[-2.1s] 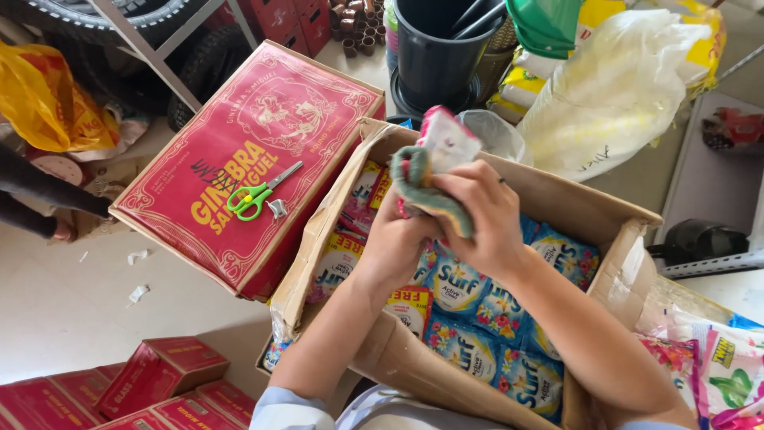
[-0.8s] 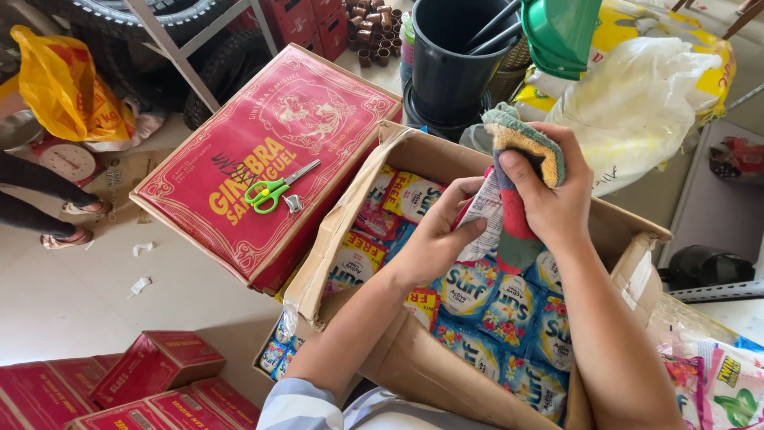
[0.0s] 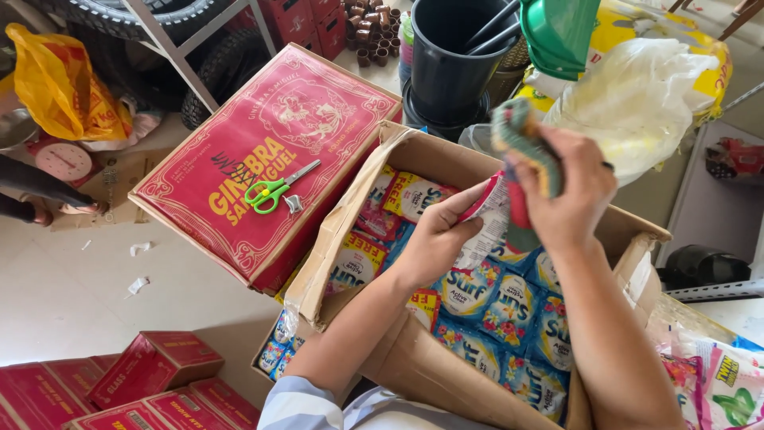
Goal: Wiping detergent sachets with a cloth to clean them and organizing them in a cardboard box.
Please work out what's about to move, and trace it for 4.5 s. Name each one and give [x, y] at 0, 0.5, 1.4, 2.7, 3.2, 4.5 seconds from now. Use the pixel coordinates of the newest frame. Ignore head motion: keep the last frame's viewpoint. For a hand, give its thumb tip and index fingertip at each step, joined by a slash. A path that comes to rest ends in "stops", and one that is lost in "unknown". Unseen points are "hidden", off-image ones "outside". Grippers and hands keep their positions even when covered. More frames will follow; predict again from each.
striped multicolored cloth: [523, 165] [517, 169] [488, 190] [504, 201] [525, 187] [507, 193]
pink and white detergent sachet: [483, 222] [480, 215] [475, 232] [483, 237] [478, 211] [458, 227]
left hand: [487, 219]/[507, 176] [478, 220]/[492, 181] [490, 219]/[507, 210] [503, 233]/[505, 210] [478, 210]/[495, 206] [487, 252]/[496, 209]
right hand: [512, 161]/[535, 128] [502, 159]/[523, 133] [474, 184]/[485, 159] [492, 199]/[496, 169] [496, 174]/[512, 151] [501, 209]/[505, 174]

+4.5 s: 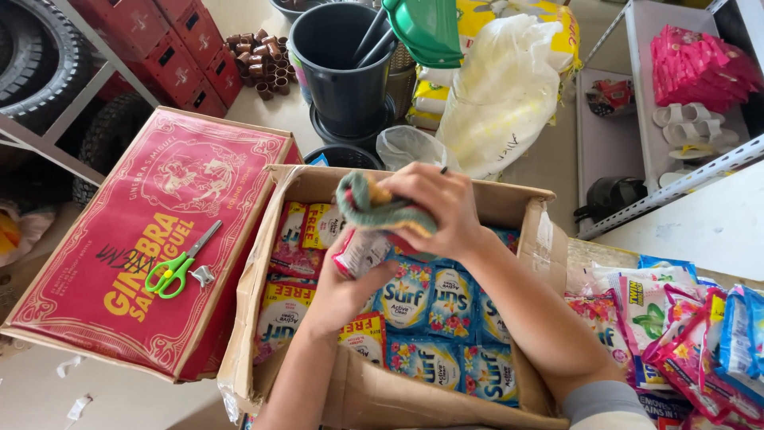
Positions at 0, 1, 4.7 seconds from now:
striped multicolored cloth: [384, 210] [397, 190] [391, 316]
pink and white detergent sachet: [362, 251] [374, 225] [358, 273]
left hand: [397, 265]/[390, 222] [373, 234]/[384, 199] outside
right hand: [381, 228]/[379, 192] [375, 181]/[390, 159] [359, 313]/[350, 298]

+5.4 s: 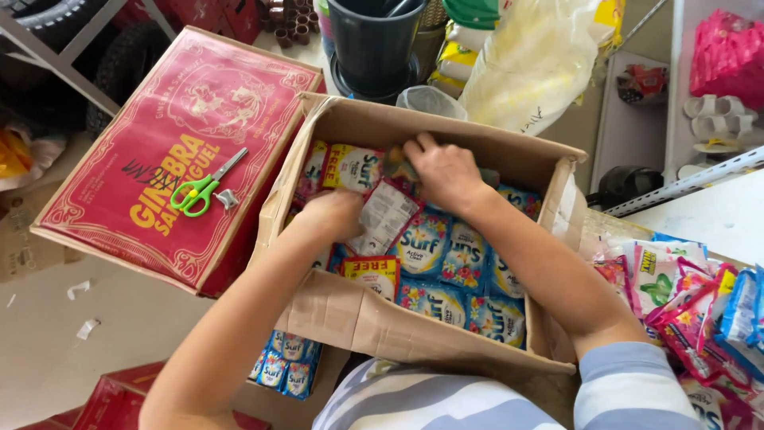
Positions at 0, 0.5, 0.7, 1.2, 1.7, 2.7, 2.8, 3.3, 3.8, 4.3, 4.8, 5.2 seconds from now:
striped multicolored cloth: [406, 173] [410, 165] [404, 156] [409, 162] [391, 162] [434, 132] [439, 130] [453, 119] [430, 136] [396, 181] [424, 197] [424, 186]
pink and white detergent sachet: [382, 219] [388, 216] [390, 216] [393, 207] [397, 176] [393, 154] [396, 155] [394, 158] [391, 154] [403, 152] [386, 215] [385, 203]
left hand: [365, 225]/[357, 214] [380, 225]/[360, 200] [385, 214]/[368, 198] [395, 186]/[388, 171] [383, 160]/[400, 147] [381, 151]/[382, 132] [390, 156]/[383, 135] [392, 156]/[389, 127] [386, 155]/[392, 118] [386, 171]/[398, 141] [380, 218]/[377, 193] [381, 212]/[376, 180]
right hand: [415, 186]/[408, 156] [411, 174]/[412, 149] [402, 165]/[409, 141] [411, 182]/[403, 143] [407, 164]/[390, 132] [431, 137]/[427, 94] [434, 138]/[430, 97] [443, 130]/[443, 86] [424, 152]/[415, 113] [404, 188]/[386, 150] [423, 203]/[399, 167] [427, 200]/[403, 160]

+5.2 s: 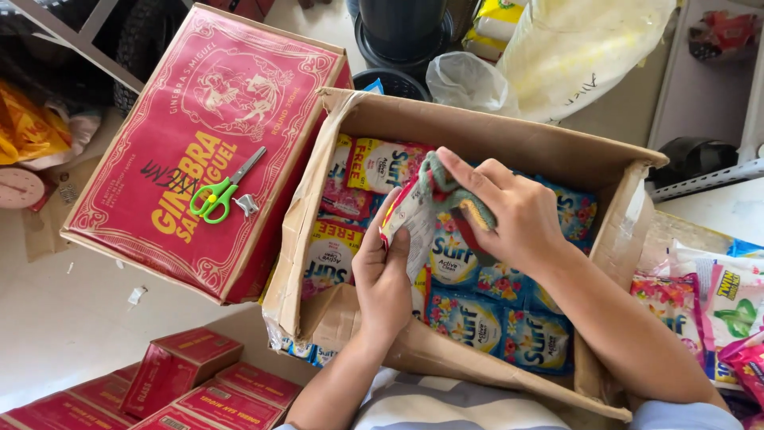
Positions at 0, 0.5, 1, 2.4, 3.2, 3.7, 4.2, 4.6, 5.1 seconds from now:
striped multicolored cloth: [456, 197] [500, 180] [460, 216] [510, 168] [448, 251] [434, 241] [505, 160] [500, 208] [434, 245]
pink and white detergent sachet: [409, 221] [415, 225] [433, 248] [426, 218] [456, 204] [445, 224] [450, 229] [443, 231] [440, 240]
left hand: [405, 228]/[400, 191] [401, 232]/[395, 196] [444, 239]/[439, 202] [405, 239]/[398, 202] [442, 245]/[452, 213] [429, 235]/[445, 205] [427, 240]/[426, 194] [441, 248]/[417, 187] [440, 237]/[456, 225]
right hand: [458, 211]/[432, 169] [481, 173]/[488, 121] [455, 216]/[445, 188] [499, 154]/[503, 126] [448, 262]/[443, 225] [437, 237]/[437, 210] [490, 160]/[504, 133] [476, 191]/[478, 162] [438, 243]/[438, 223]

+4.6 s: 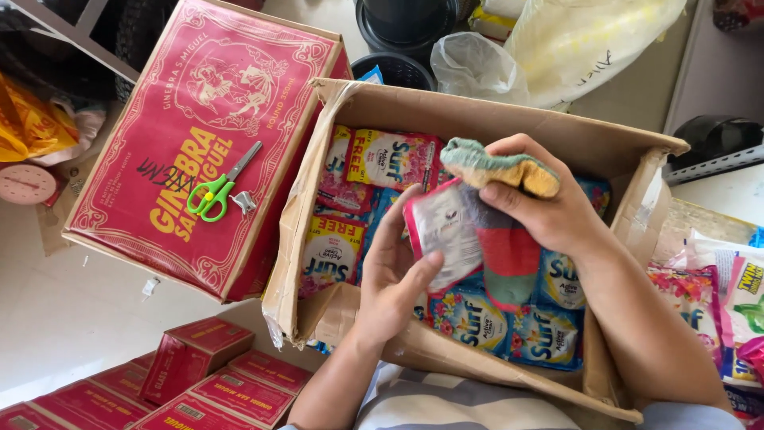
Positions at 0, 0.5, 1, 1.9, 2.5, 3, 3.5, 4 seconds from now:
striped multicolored cloth: [504, 209] [434, 250] [444, 223] [490, 224] [445, 224] [471, 190] [445, 227] [449, 229]
pink and white detergent sachet: [443, 234] [440, 243] [438, 252] [416, 221] [442, 254] [444, 232] [446, 238] [444, 243]
left hand: [442, 252]/[415, 188] [441, 240]/[457, 228] [435, 235]/[449, 210] [403, 233]/[401, 212] [448, 240]/[459, 217] [441, 237]/[449, 201] [431, 241]/[437, 208] [431, 239]/[440, 210]
right hand: [478, 191]/[479, 161] [439, 246]/[438, 227] [446, 218]/[442, 192] [467, 200]/[458, 170] [447, 225]/[444, 204] [456, 197]/[458, 170] [439, 230]/[437, 204] [441, 223]/[439, 200]

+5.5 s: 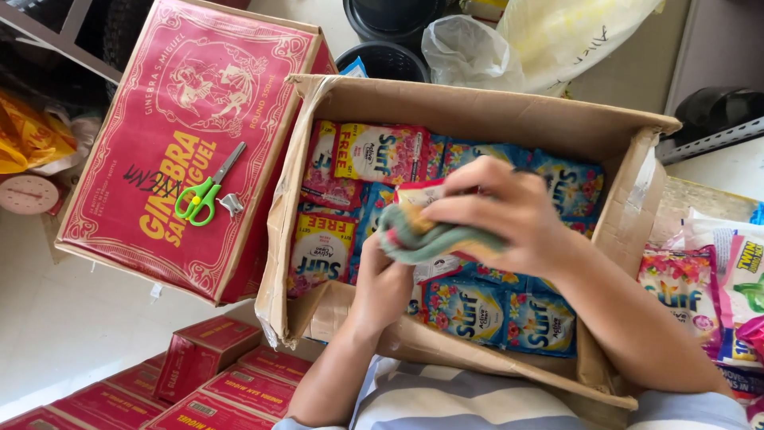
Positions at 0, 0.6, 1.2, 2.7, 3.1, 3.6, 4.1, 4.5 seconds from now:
striped multicolored cloth: [430, 235] [441, 209] [431, 221] [496, 149] [443, 201] [473, 209] [485, 235] [484, 204]
pink and white detergent sachet: [427, 233] [406, 209] [438, 247] [419, 220] [423, 242] [371, 216] [408, 226] [428, 232]
left hand: [423, 225]/[439, 214] [401, 214]/[404, 190] [436, 228]/[441, 207] [413, 220]/[406, 186] [412, 214]/[413, 192] [337, 210]/[337, 189] [375, 212]/[373, 199] [447, 229]/[442, 200]
right hand: [439, 232]/[436, 203] [445, 195]/[437, 177] [429, 221]/[423, 203] [482, 135]/[497, 109] [440, 198]/[441, 174] [459, 217]/[459, 194] [464, 231]/[454, 210] [473, 202]/[465, 182]

